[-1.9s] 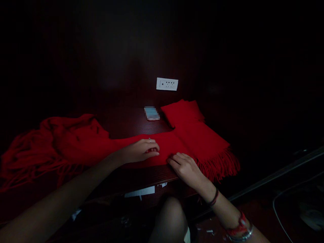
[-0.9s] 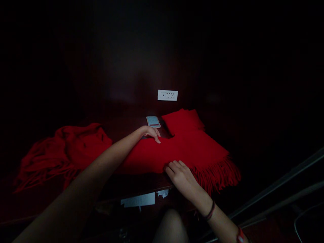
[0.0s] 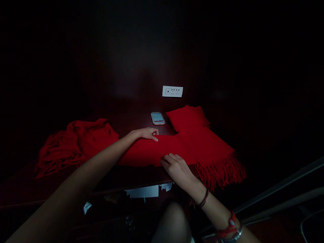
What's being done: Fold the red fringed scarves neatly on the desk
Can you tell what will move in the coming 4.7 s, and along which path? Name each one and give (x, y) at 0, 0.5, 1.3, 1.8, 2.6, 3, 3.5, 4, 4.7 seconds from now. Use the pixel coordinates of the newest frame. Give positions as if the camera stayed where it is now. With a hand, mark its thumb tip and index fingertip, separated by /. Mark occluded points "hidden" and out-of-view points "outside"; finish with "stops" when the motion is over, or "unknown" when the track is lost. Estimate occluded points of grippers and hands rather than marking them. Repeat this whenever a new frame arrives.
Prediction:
long red fringed scarf: (157, 151) (158, 151) (160, 153) (159, 152) (159, 152) (154, 146) (148, 133) (148, 124) (153, 135)
left hand: (158, 141)/(156, 137) (151, 151)/(157, 142) (162, 153)/(171, 147) (169, 147)/(175, 142) (142, 161)/(151, 151) (138, 150)/(142, 150) (101, 125)/(108, 121) (101, 111)/(104, 110) (147, 142)/(145, 125)
right hand: (165, 165)/(163, 165) (170, 169)/(164, 164) (170, 165)/(171, 154) (172, 166)/(172, 155) (172, 166)/(171, 154) (157, 163)/(155, 157) (167, 129)/(165, 129) (173, 125)/(172, 125) (168, 121)/(166, 122)

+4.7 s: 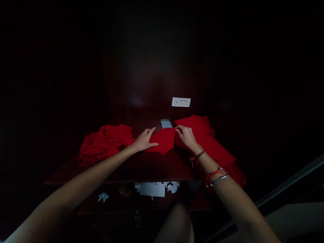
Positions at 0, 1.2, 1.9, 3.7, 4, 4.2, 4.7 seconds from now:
long red fringed scarf: (163, 140) (166, 140) (165, 133) (164, 155) (161, 155) stops
left hand: (158, 146)/(156, 131) (143, 135)/(150, 124) (141, 125)/(138, 122) (150, 147)/(151, 147) (145, 140)/(144, 142) (142, 148)/(144, 147) (141, 151)/(140, 152)
right hand: (177, 130)/(175, 130) (185, 130)/(183, 130) (181, 133)/(178, 133) (173, 167)/(167, 163) stops

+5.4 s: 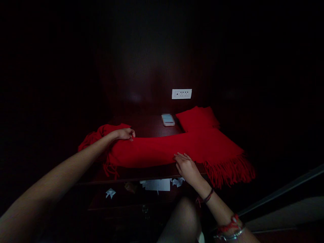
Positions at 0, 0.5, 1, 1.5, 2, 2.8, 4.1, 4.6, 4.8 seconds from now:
left hand: (133, 141)/(134, 138) (161, 144)/(163, 140) (164, 153)/(170, 145) (159, 165)/(167, 154) (158, 163)/(167, 161) (161, 161)/(166, 163) (167, 165)/(166, 150) (163, 160)/(165, 151) (163, 167)/(169, 162)
right hand: (178, 163)/(172, 159) (174, 163)/(169, 159) (172, 163)/(175, 153) (176, 166)/(177, 153) (181, 168)/(178, 163) (180, 163)/(180, 165) (180, 164)/(181, 154) (175, 163)/(173, 152) (178, 169)/(174, 164)

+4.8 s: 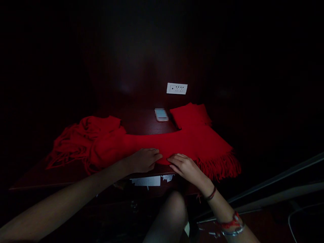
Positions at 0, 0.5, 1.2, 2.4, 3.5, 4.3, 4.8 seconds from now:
left hand: (155, 164)/(162, 159) (158, 158)/(159, 159) (156, 160)/(160, 161) (167, 162)/(170, 162) (168, 168)/(175, 170) (151, 137)/(148, 136) (150, 134)/(151, 132)
right hand: (172, 166)/(167, 161) (168, 159)/(166, 160) (177, 164)/(171, 161) (183, 162)/(177, 158) (191, 163)/(186, 162) (159, 165)/(158, 164) (155, 164)/(154, 164)

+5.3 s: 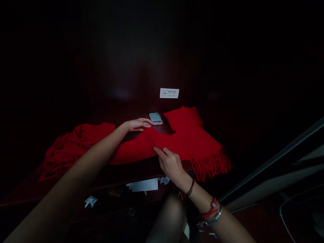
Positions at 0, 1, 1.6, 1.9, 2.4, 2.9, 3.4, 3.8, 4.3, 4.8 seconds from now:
long red fringed scarf: (151, 143) (156, 148) (160, 144) (157, 145) (150, 141) (150, 148) stops
left hand: (152, 127)/(154, 125) (197, 127)/(199, 126) (189, 155)/(192, 145) (159, 154)/(165, 148) (129, 137)/(133, 137) (179, 159)/(184, 148) (184, 155)/(192, 149) (186, 151)/(189, 146) (185, 148)/(188, 144) (187, 148)/(188, 147)
right hand: (161, 155)/(154, 148) (217, 144)/(214, 145) (216, 145)/(212, 142) (188, 156)/(184, 152) (194, 153)/(187, 145) (200, 148)/(199, 145) (207, 150)/(204, 150) (209, 147)/(204, 149) (209, 145)/(207, 143) (211, 145)/(208, 145)

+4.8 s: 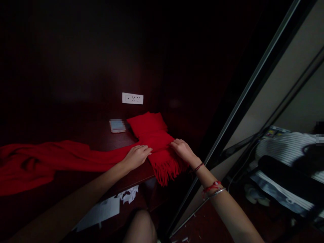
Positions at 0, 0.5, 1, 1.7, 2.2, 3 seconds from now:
left hand: (150, 153)/(151, 152) (148, 157)/(154, 157) (151, 159)/(149, 161) (151, 158)/(149, 159) (149, 159)/(149, 159) (142, 145)/(141, 147)
right hand: (172, 146)/(170, 147) (177, 148)/(173, 148) (177, 151)/(175, 150) (156, 157)/(154, 155) (159, 158)/(155, 156) (160, 162)/(156, 160)

